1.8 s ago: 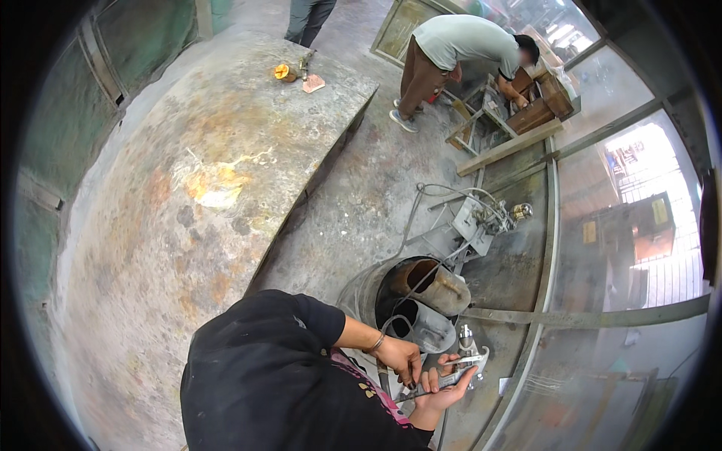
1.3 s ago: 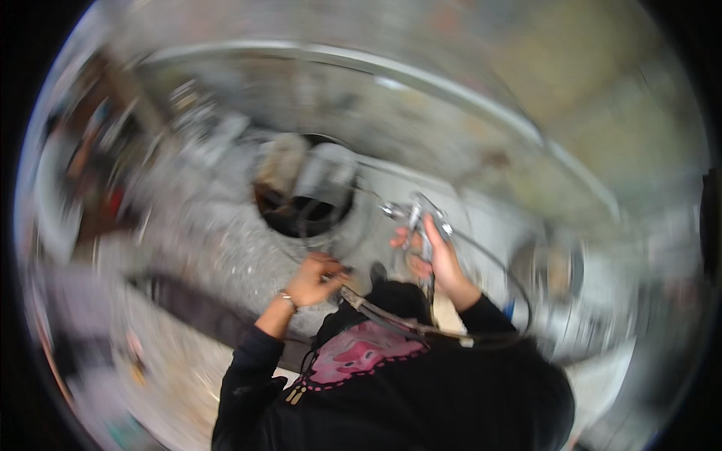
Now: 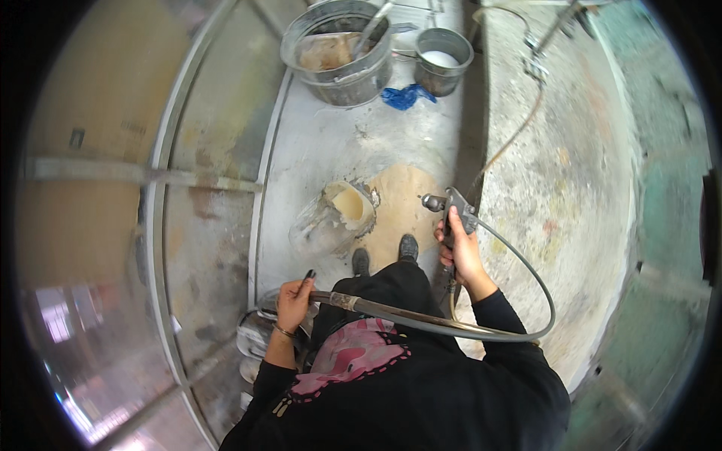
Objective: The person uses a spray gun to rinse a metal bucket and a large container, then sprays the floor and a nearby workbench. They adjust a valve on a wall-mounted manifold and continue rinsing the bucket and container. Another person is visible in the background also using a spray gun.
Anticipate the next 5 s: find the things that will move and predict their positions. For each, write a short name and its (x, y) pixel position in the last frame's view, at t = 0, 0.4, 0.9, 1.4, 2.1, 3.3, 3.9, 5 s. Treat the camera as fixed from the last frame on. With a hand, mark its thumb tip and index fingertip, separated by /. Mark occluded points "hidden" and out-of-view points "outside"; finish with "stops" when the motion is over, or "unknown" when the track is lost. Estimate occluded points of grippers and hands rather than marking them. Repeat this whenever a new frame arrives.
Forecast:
metal spray gun with hoses: (453, 211) (463, 339) (352, 438) outside outside outside outside outside
left hand: (310, 277)/(311, 296) (325, 248)/(304, 258) (442, 338)/(440, 332) (389, 428)/(392, 429) outside outside outside outside
right hand: (454, 207)/(440, 228) (464, 339)/(437, 335) (355, 441)/(351, 427) outside/(310, 449) outside outside outside outside

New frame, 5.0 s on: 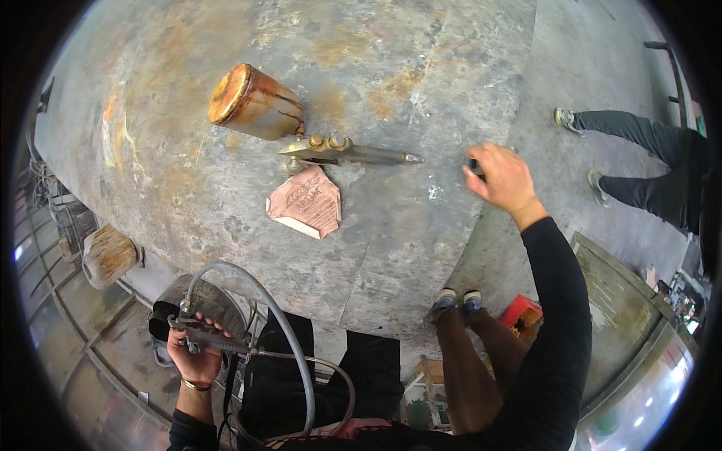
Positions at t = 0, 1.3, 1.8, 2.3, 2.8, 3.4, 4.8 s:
metal spray gun with hoses: (201, 334) (247, 378) outside outside outside outside outside
air hose with quick coupler: (475, 168) outside (139, 427) outside outside outside outside
left hand: (181, 328)/(198, 314) (281, 387)/(287, 387) outside outside outside outside (300, 444)/(300, 441)
right hand: (465, 168)/(471, 154) outside (143, 418)/(131, 398) (143, 441)/(139, 426) outside outside outside

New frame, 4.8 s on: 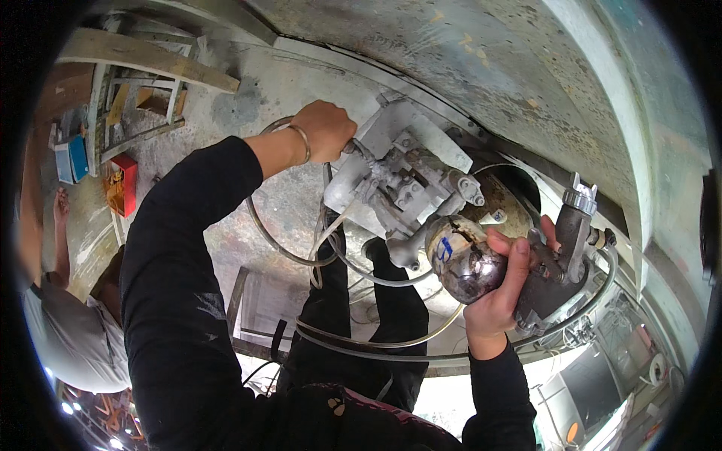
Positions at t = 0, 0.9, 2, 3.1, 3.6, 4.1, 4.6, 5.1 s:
metal spray gun with hoses: (558, 265) (557, 255) (484, 349) (489, 329) (492, 343) stops
air hose with quick coupler: (347, 144) (350, 141) (453, 336) stops
left hand: (330, 145)/(333, 139) (333, 143)/(334, 137) (426, 364)/(429, 361) (484, 354)/(490, 355) (492, 354)/(501, 353) stops
right hand: (511, 248)/(520, 224) (511, 239)/(527, 211) (486, 357)/(469, 339) (467, 342)/(474, 334) (479, 345)/(484, 340) stops

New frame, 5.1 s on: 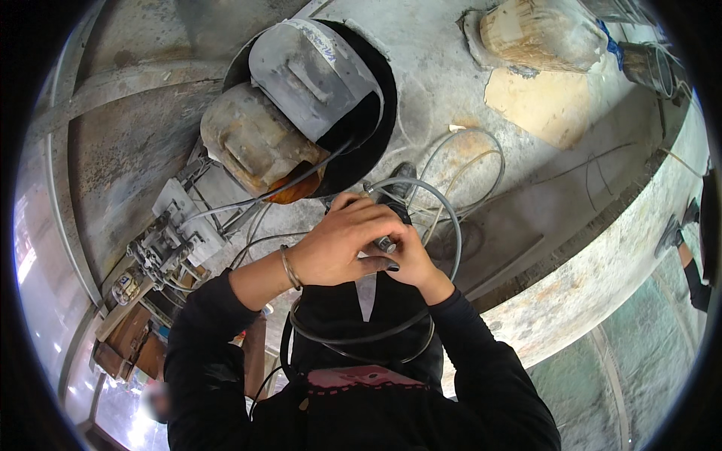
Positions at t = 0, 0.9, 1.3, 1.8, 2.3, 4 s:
metal spray gun with hoses: (381, 239) (371, 211) (390, 158) (390, 139) (394, 131) (394, 137)
black suction hose: (282, 188) (282, 188) (300, 182) (311, 225) (300, 267) (305, 264)
left hand: (382, 259)/(394, 243) (356, 197)/(354, 162) (333, 185)/(321, 171) (311, 227)/(306, 223) (295, 271)/(291, 263) (299, 270)/(295, 258)
right hand: (364, 256)/(366, 239) (361, 227)/(363, 228) (384, 151)/(378, 173) (385, 129)/(380, 153) (387, 122)/(390, 147) (383, 128)/(391, 139)

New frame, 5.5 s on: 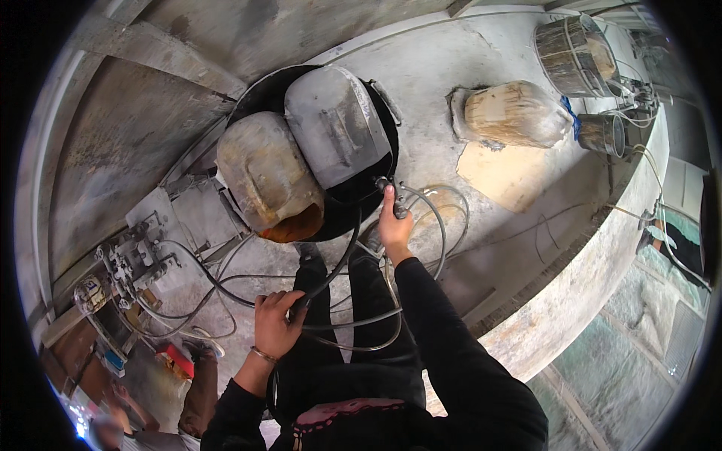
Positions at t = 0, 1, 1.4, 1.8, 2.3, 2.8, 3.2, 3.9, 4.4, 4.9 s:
metal spray gun with hoses: (394, 195) (394, 199) (394, 198) (393, 198) (396, 199) (402, 198) (401, 197) (397, 197) (386, 203) (376, 203)
right hand: (388, 188)/(382, 212) (383, 206)/(389, 212) (379, 205)/(388, 211) (386, 207)/(390, 213) (381, 206)/(394, 213) (389, 206)/(392, 211) (389, 205)/(388, 210) (388, 200)/(388, 201) (375, 208)/(384, 217) (366, 207)/(367, 208)

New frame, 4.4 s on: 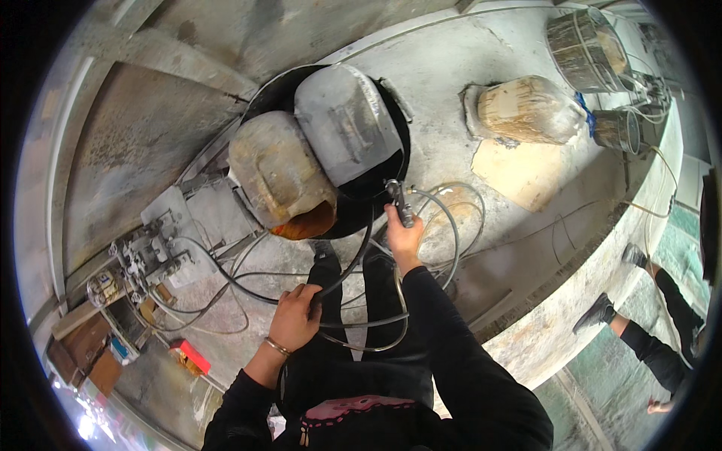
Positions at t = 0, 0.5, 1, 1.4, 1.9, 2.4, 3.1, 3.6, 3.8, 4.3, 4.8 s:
metal spray gun with hoses: (398, 201) (388, 201) (385, 194) (382, 204) (380, 209) (387, 202) (394, 208) (401, 198) (399, 200) (381, 198) (387, 201)
black suction hose: (310, 302) (309, 303) (311, 296) (310, 307) (307, 309) (306, 301) (313, 312) (309, 326) (309, 319) (312, 296) (327, 285)
left hand: (317, 307)/(319, 291) (315, 307)/(315, 292) (317, 298)/(316, 285) (318, 310)/(317, 293) (314, 310)/(313, 294) (314, 311)/(315, 293) (319, 314)/(325, 298) (312, 327)/(318, 311) (315, 322)/(322, 306) (305, 308)/(306, 301) (305, 309)/(311, 297)
right hand: (387, 205)/(397, 215) (377, 205)/(379, 205) (370, 212)/(378, 212) (375, 212)/(380, 209) (370, 212)/(375, 215) (376, 214)/(379, 214) (384, 216)/(386, 220) (389, 202)/(386, 207) (390, 208)/(389, 214) (371, 201)/(376, 207) (377, 202)/(385, 209)

